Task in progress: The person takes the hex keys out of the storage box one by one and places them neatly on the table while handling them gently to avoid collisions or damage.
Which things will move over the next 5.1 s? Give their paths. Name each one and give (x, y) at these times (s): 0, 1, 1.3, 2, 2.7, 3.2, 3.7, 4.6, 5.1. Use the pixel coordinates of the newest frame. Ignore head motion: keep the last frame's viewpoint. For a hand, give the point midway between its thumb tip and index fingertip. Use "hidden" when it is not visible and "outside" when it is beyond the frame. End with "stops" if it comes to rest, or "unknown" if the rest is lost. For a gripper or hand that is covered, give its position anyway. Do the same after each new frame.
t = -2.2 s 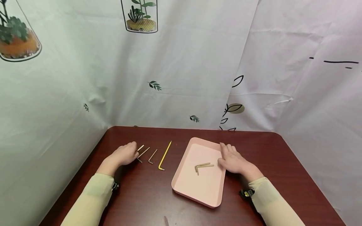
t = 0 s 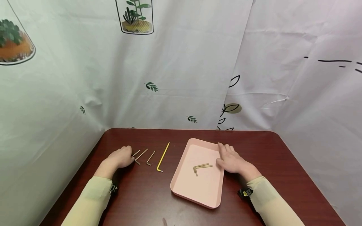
left hand: (126, 158) (142, 152) (146, 151) (154, 153) (166, 156) (175, 157) (182, 159) (190, 163) (193, 166)

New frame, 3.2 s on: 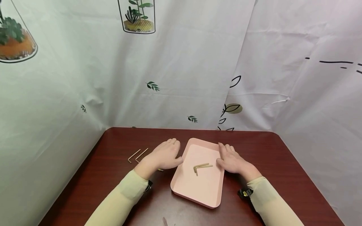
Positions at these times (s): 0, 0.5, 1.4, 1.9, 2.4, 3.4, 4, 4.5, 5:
left hand: (175, 156) (183, 159) (191, 163) (194, 166) stops

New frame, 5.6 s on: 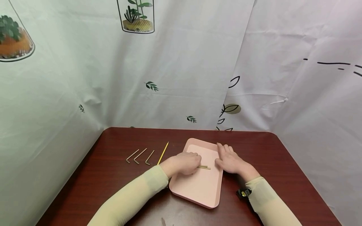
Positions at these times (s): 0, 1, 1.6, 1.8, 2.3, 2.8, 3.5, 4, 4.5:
gold hex key: (203, 166) (202, 163) (199, 162) (197, 161) (192, 155) (187, 152) (178, 151) (170, 150) (165, 150)
left hand: (194, 167) (193, 166) (191, 164) (189, 163) (182, 157) (176, 155) (166, 154) (158, 154) (153, 154)

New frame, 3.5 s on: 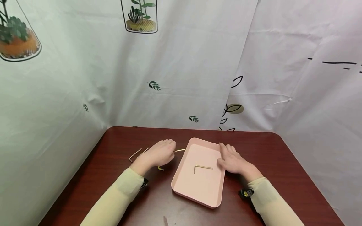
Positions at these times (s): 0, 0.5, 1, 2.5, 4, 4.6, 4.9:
gold hex key: (180, 150) (172, 149) (167, 149) (152, 148) (133, 148) stops
left hand: (168, 153) (161, 153) (156, 153) (140, 153) (121, 154) (118, 153) (118, 154)

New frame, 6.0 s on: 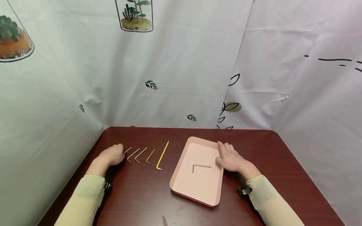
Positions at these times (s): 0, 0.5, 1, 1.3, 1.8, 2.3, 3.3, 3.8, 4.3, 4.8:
left hand: (116, 155) (116, 153) (119, 151) (122, 152) (128, 151) (136, 151) (148, 151) (153, 151) (157, 154) (164, 155)

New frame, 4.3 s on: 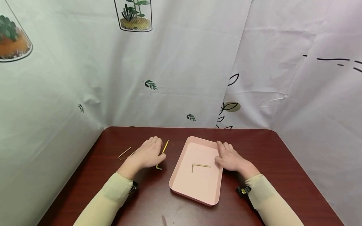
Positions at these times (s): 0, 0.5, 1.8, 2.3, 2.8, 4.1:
left hand: (157, 154) (163, 155) (181, 160) (185, 163) (188, 165) (194, 169)

